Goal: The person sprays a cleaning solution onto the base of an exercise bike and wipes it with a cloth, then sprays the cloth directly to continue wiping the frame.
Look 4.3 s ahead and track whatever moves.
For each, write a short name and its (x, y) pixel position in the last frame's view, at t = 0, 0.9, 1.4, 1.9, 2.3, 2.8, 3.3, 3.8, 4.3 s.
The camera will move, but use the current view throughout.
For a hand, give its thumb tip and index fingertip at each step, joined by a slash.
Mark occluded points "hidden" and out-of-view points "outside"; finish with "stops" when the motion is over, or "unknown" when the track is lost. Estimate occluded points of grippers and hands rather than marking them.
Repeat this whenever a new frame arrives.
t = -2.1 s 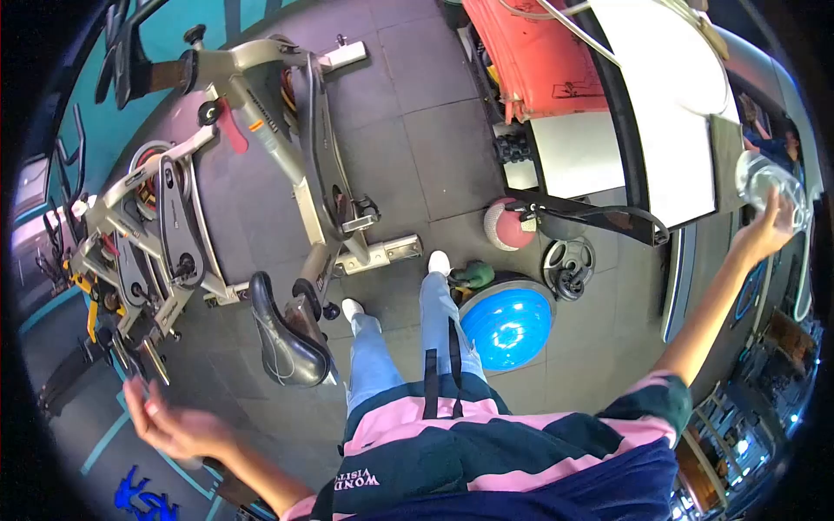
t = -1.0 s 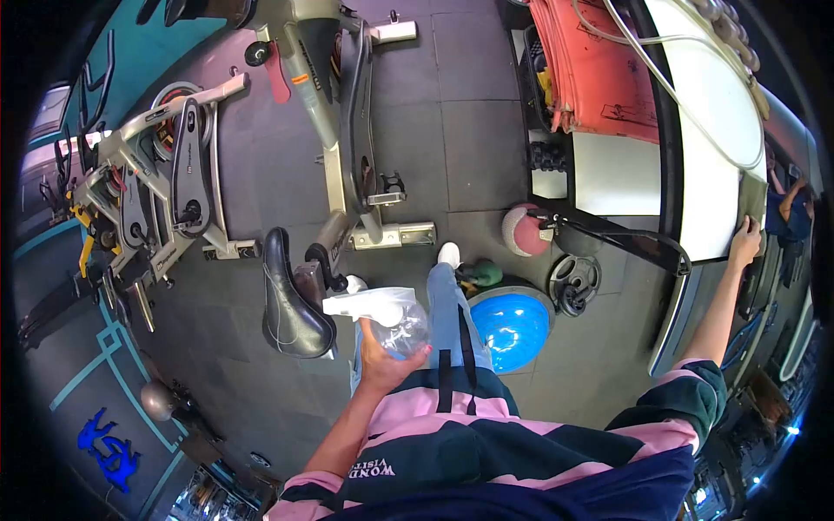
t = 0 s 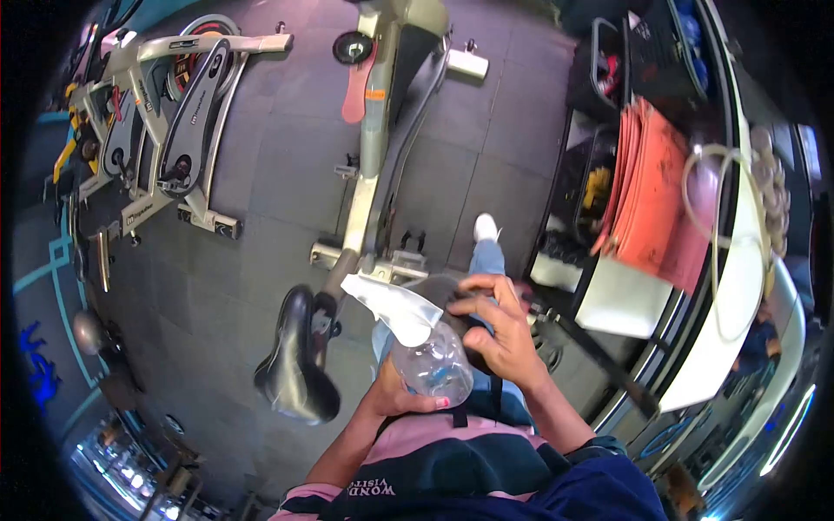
clear spray bottle with white trigger: (425, 349) (495, 188) (453, 195) (463, 240) (431, 302) (468, 400) (484, 407) (419, 427) (381, 377)
olive-green cleaning cloth: (459, 313) (430, 241) (440, 353) (411, 432) (340, 432) (292, 424) (292, 410) (260, 394) (276, 368)
left hand: (443, 406)/(437, 334) (475, 252)/(454, 233) (431, 349)/(413, 333) (389, 434)/(379, 426) (322, 425)/(318, 418) (278, 414)/(275, 404) (277, 394)/(272, 383) (253, 381)/(251, 376) (270, 358)/(271, 355)
right hand: (454, 337)/(456, 301) (491, 174)/(479, 157) (444, 187)/(445, 165) (447, 217)/(451, 205) (434, 267)/(449, 259) (501, 383)/(508, 373) (505, 392)/(509, 391) (436, 419)/(444, 416) (398, 356)/(396, 355)

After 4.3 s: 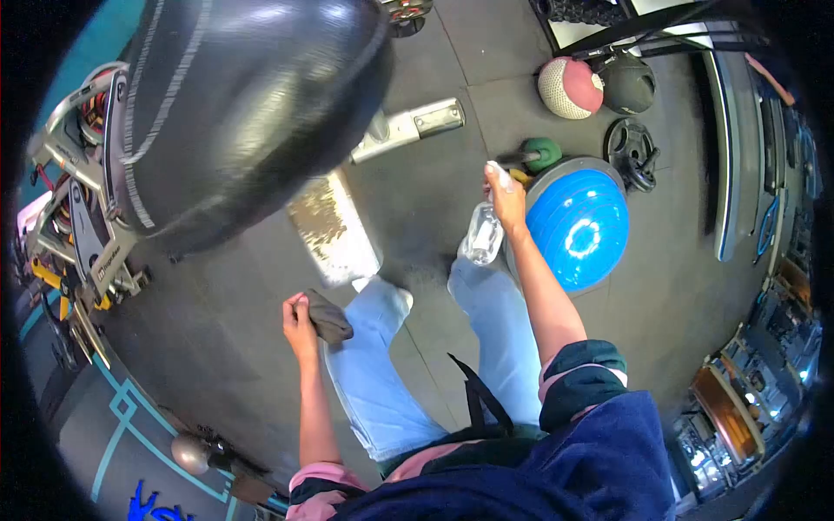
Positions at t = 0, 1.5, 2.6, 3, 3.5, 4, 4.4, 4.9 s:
clear spray bottle with white trigger: (486, 227) (447, 183) (403, 197) (387, 208) stops
olive-green cleaning cloth: (327, 319) (312, 202) (298, 207) (313, 198) (369, 183) (417, 167) (409, 177) (431, 161)
left hand: (302, 298)/(304, 297) (291, 192)/(295, 185) (275, 200)/(277, 194) (295, 192)/(290, 181) (350, 184)/(348, 166) (389, 165)/(388, 165) (389, 162)/(393, 164) (360, 159)/(360, 154)
right hand: (488, 168)/(486, 181) (442, 149)/(444, 156) (372, 184)/(382, 177) (382, 223)/(379, 202) (380, 199)/(379, 173) (441, 152)/(449, 139) (427, 180)/(426, 173) (440, 125)/(448, 119)

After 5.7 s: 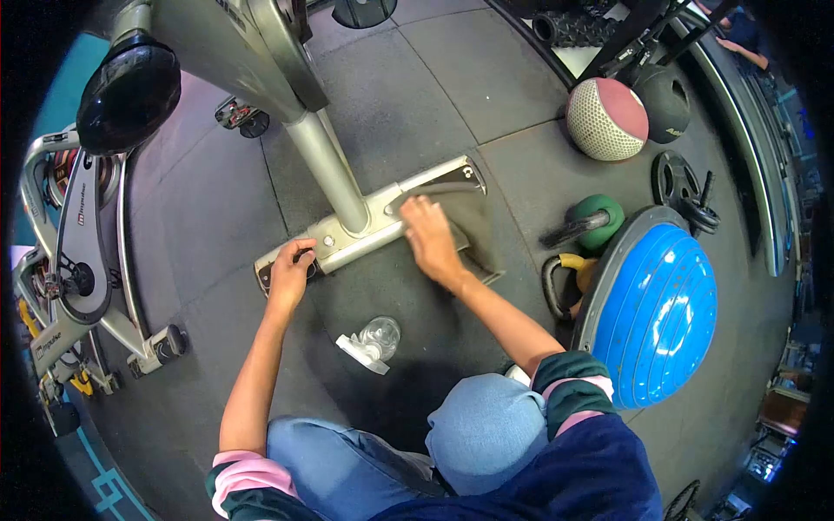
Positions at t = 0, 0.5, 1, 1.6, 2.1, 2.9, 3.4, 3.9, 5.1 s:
olive-green cleaning cloth: (459, 224) (467, 231) (463, 220) (439, 215) (439, 218) (433, 220) (467, 212) (451, 215) (433, 216)
left hand: (310, 253)/(312, 244) (266, 281)/(259, 260) (281, 294)/(262, 259) (281, 293)/(262, 259) unknown
right hand: (409, 231)/(406, 205) (444, 186)/(449, 162) (428, 199)/(427, 171) (380, 231)/(374, 203) (388, 219)/(383, 198) (375, 229)/(367, 207) (442, 179)/(446, 158) (422, 204)/(421, 177) (383, 210)/(383, 185)

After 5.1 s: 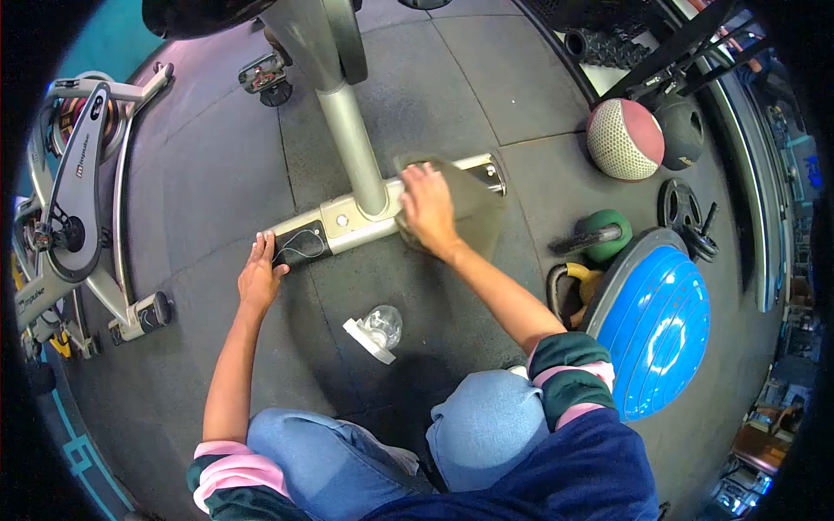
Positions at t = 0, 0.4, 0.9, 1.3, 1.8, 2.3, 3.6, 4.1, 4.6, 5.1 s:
olive-green cleaning cloth: (453, 208) (473, 211) (441, 213) (441, 218) (460, 221) (460, 222) (445, 224) (464, 223) (468, 223) (457, 220)
right hand: (404, 195)/(407, 170) (443, 192)/(452, 158) (388, 199)/(391, 173) (405, 225)/(391, 206) (472, 196)/(459, 183) (464, 195)/(457, 181) (401, 188)/(395, 178) (458, 200)/(453, 180) (475, 192)/(476, 167) (461, 185)/(467, 160)

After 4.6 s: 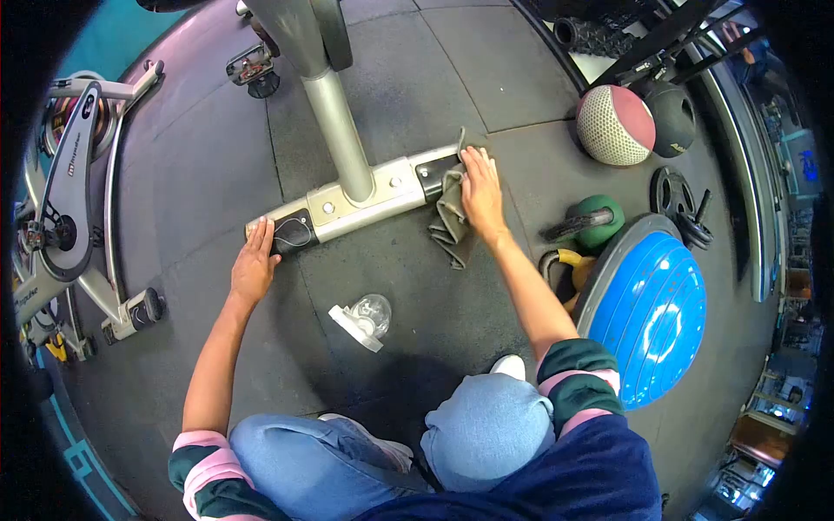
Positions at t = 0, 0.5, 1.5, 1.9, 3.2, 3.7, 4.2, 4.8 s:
olive-green cleaning cloth: (456, 208) (445, 205) (419, 214) (384, 216) (411, 237) (360, 233) (346, 248) (331, 250)
left hand: (278, 258)/(270, 219) (275, 256)/(268, 220) (276, 256)/(266, 220) (278, 255)/(267, 221) (246, 223)/(245, 228) (246, 225)/(248, 229) (246, 233)/(245, 223) (249, 234)/(249, 224)
right hand: (463, 177)/(463, 152) (448, 169)/(454, 145) (393, 217)/(377, 193) (341, 225)/(320, 197) (417, 227)/(381, 211) (321, 227)/(287, 214) (322, 242)/(290, 234) (300, 233)/(267, 222)

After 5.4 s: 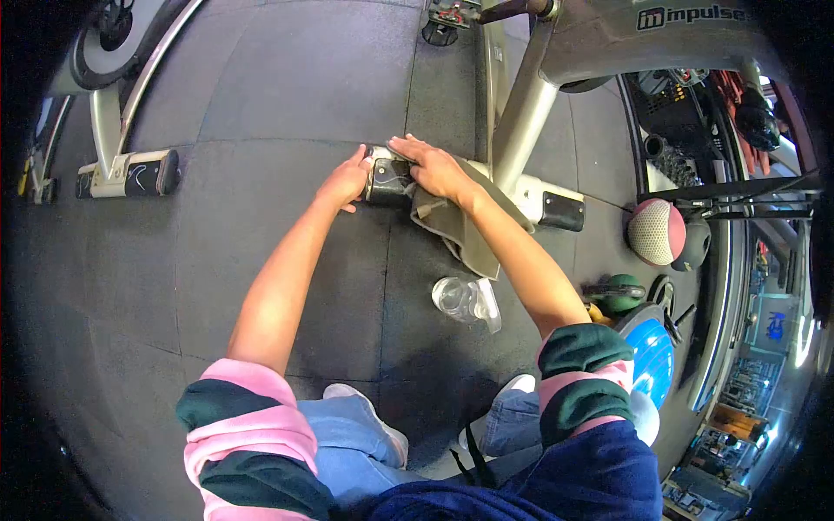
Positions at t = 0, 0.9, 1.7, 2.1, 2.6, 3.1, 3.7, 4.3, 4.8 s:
olive-green cleaning cloth: (456, 218) (457, 230) (443, 231) (425, 218) (428, 232) (434, 234) (418, 233) (409, 233) (399, 233)
left hand: (370, 160)/(362, 147) (370, 160)/(360, 148) (350, 155)/(348, 157) (339, 159)/(333, 168) (331, 158)/(325, 165) (328, 155)/(321, 162) (326, 153)/(318, 160) (324, 148)/(316, 157) (310, 149)/(302, 159)
right hand: (418, 175)/(391, 144) (439, 229)/(411, 203) (424, 226)/(392, 206) (385, 170)/(359, 150) (401, 208)/(372, 186) (422, 220)/(391, 200) (373, 205)/(345, 187) (358, 208)/(355, 198) (354, 206)/(359, 198)

